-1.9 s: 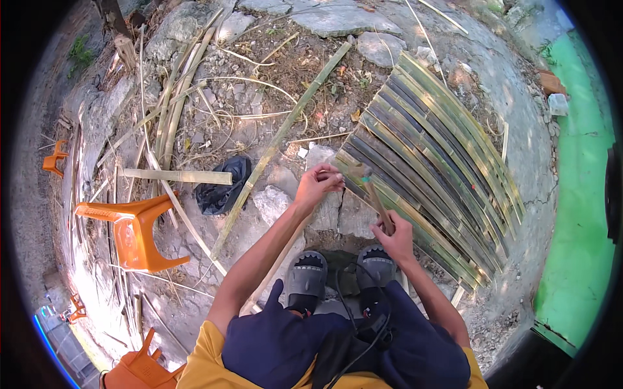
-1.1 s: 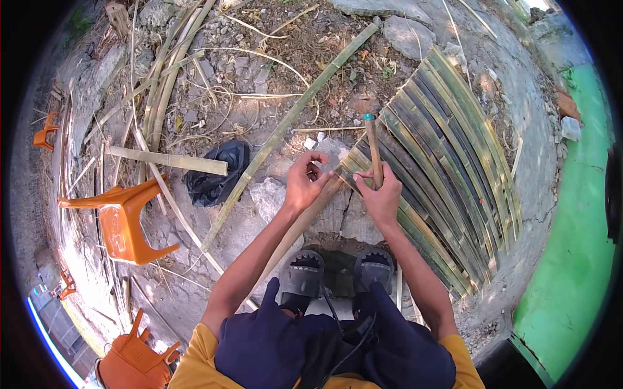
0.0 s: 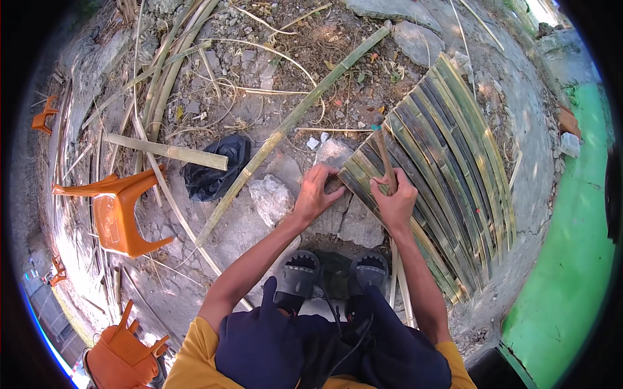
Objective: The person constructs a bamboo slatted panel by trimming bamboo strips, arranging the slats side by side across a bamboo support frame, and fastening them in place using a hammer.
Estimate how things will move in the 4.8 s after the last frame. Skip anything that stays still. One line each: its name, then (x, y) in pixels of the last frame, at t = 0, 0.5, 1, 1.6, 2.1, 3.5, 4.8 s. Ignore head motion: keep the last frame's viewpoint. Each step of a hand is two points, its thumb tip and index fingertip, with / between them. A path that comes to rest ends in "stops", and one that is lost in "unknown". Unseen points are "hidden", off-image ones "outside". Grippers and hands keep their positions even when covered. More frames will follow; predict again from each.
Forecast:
hammer with teal-trimmed handle: (384, 154) (382, 170) (405, 174) (420, 198) (431, 212) (388, 208) (397, 330)
left hand: (343, 186)/(336, 167) (352, 194)/(356, 173) (347, 196)/(356, 187) (331, 195)/(320, 182) (337, 197)/(324, 183) (338, 224)/(339, 215) (316, 182)/(300, 143)
right hand: (375, 178)/(385, 176) (378, 194)/(388, 191) (392, 198)/(402, 198) (403, 219)/(412, 220) (411, 233)/(420, 236) (374, 233)/(379, 228) (413, 279)/(413, 263)

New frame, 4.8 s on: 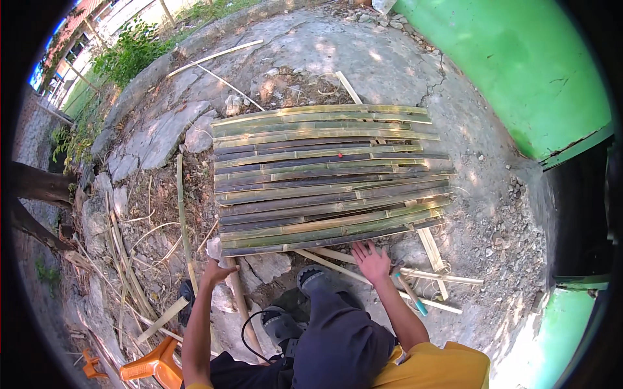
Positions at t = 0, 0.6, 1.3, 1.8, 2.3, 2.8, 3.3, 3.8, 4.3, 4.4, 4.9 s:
small red ball-like fruit: (341, 155) (341, 155) (341, 155) (341, 155) (341, 156) (301, 172) (261, 224) (249, 239) (131, 324) (163, 338) (178, 376)
bamboo slatted panel on support pole: (329, 177) (324, 177) (329, 182) (323, 180) (325, 176) (308, 168) stops
dark bamboo slat: (336, 241) (333, 241) (338, 250) (319, 241) stops
left hand: (235, 267)/(212, 256) (233, 272)/(221, 268) (234, 270)/(226, 269) (234, 275)/(224, 272) (236, 275)/(225, 271) (240, 232)/(238, 224) (258, 231)/(264, 213) (242, 243)/(246, 225) (132, 327)/(131, 318) (159, 340)/(159, 333) (176, 374)/(175, 372)
right hand: (380, 243)/(363, 235) (368, 223)/(354, 215) (340, 235)/(330, 231) (340, 188)/(340, 180) (338, 157)/(340, 151) (304, 174)/(307, 141) (272, 224)/(245, 174) (260, 242)/(249, 174) (315, 219)/(292, 197) (313, 229)/(293, 213) (331, 233)/(319, 223)

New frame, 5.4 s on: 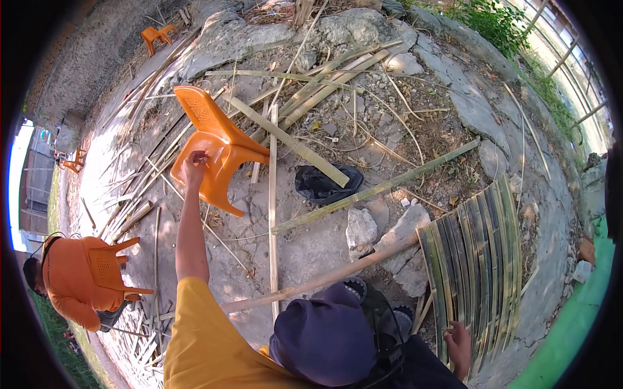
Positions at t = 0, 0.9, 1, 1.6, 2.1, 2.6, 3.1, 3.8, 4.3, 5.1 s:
bamboo slatted panel on support pole: (475, 272) (475, 272) (475, 272) (475, 272) (475, 272) (475, 272) (470, 280) (472, 279) (474, 285) (471, 277)
dark bamboo slat: (435, 301) (435, 301) (435, 301) (435, 301) (435, 301) (435, 301) (427, 315) (427, 320) (418, 318) (409, 319)
left hand: (205, 155)/(202, 149) (206, 159)/(202, 149) (210, 158)/(205, 148) (216, 154)/(208, 144) (251, 141)/(247, 140) (426, 217)/(408, 205) (428, 216)/(410, 207) (436, 220)/(419, 213) (444, 219)/(425, 213) (430, 227)/(412, 225)
right hand: (446, 333)/(452, 321) (443, 338)/(450, 327) (443, 339)/(450, 329) (437, 346)/(443, 335) (431, 345)/(434, 339) (421, 321)/(419, 312) (440, 324)/(440, 313) (441, 330)/(445, 321) (424, 326)/(430, 314) (435, 315)/(438, 305)

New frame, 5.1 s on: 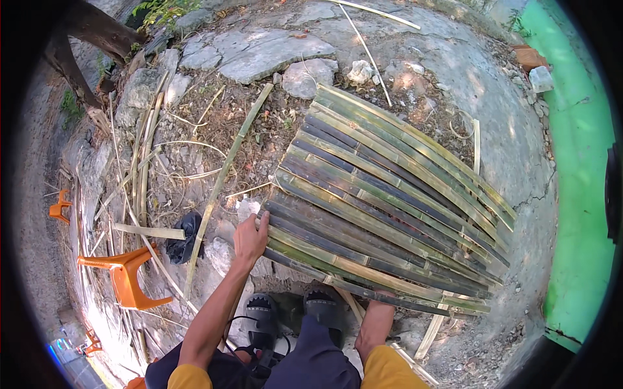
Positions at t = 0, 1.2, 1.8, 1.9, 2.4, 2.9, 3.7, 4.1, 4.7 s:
bamboo slatted panel on support pole: (389, 199) (392, 212) (387, 212) (385, 212) (386, 222) (392, 219) (382, 222) (386, 217) (392, 209)
dark bamboo slat: (352, 288) (373, 291) (362, 301) (368, 297) (377, 279) (386, 281) (337, 295) (344, 291) (350, 282)
left hand: (264, 211)/(255, 220) (271, 224)/(271, 221) (266, 224)/(268, 220) (261, 228)/(263, 222) (264, 231)/(263, 222) (264, 236)/(261, 223) (249, 256)/(245, 239) (270, 280)/(258, 272) (267, 263)/(257, 259)
right hand: (383, 262)/(382, 248) (389, 265)/(383, 252) (392, 275)/(383, 262) (387, 274)/(376, 263) (369, 294)/(353, 293) (364, 306)/(367, 292) (348, 301)/(346, 288) (360, 293)/(357, 281) (365, 285)/(365, 274)

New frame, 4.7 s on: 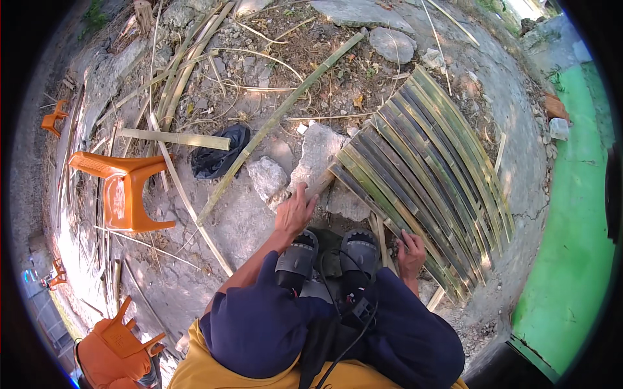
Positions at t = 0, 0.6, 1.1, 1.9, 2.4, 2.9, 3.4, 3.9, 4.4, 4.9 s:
hammer with teal-trimmed handle: (411, 308) (411, 308) (411, 308) (411, 308) (411, 308) (411, 308) (417, 291) (366, 195) (353, 185) (356, 184)
dark bamboo slat: (397, 230) (395, 229) (395, 236) (395, 250) (432, 262) stops
left hand: (316, 195)/(304, 190) (313, 202)/(309, 189) (311, 200)/(309, 188) (309, 200)/(309, 188) (281, 213)/(297, 192) (333, 161)/(329, 152) (338, 166)/(336, 162) (312, 178)/(308, 173) (311, 183)/(305, 181) (310, 182)/(303, 181)
right hand: (398, 239)/(403, 228) (399, 238)/(404, 229) (398, 246)/(404, 236) (400, 258)/(405, 249) (419, 278)/(425, 275) (391, 299)/(404, 295) (412, 296)/(413, 293) (365, 202)/(367, 187) (351, 195)/(356, 180) (351, 193)/(357, 178)

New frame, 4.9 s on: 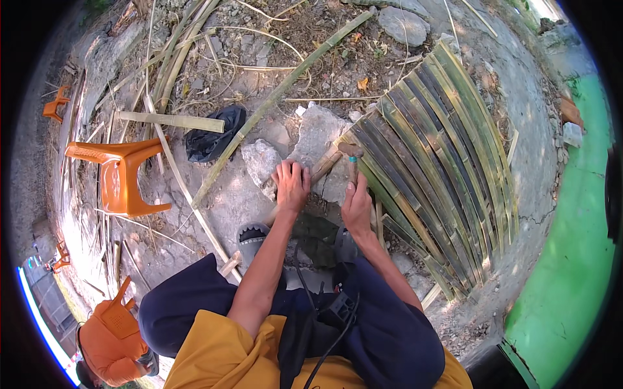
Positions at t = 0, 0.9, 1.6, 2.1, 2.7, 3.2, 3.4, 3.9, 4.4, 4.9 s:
hammer with teal-trimmed handle: (353, 177) (343, 179) (373, 199) (373, 208) (372, 201) (370, 192) (367, 193) (347, 189) (338, 176) (345, 175)
left hand: (308, 168)/(301, 166) (308, 166)/(301, 164) (313, 160)/(312, 154) (324, 142)/(326, 140) (326, 142)/(327, 135) (327, 147)/(329, 141) (325, 149)/(328, 143) (325, 147)/(327, 143) (324, 148)/(324, 144) (333, 147)/(336, 140)
right hand: (350, 183)/(357, 168) (343, 185)/(349, 174) (369, 195)/(367, 190) (368, 205)/(366, 201) (369, 195)/(366, 192) (368, 188)/(365, 185) (364, 188)/(361, 185) (332, 188)/(342, 184) (317, 171)/(333, 165) (319, 174)/(335, 165)

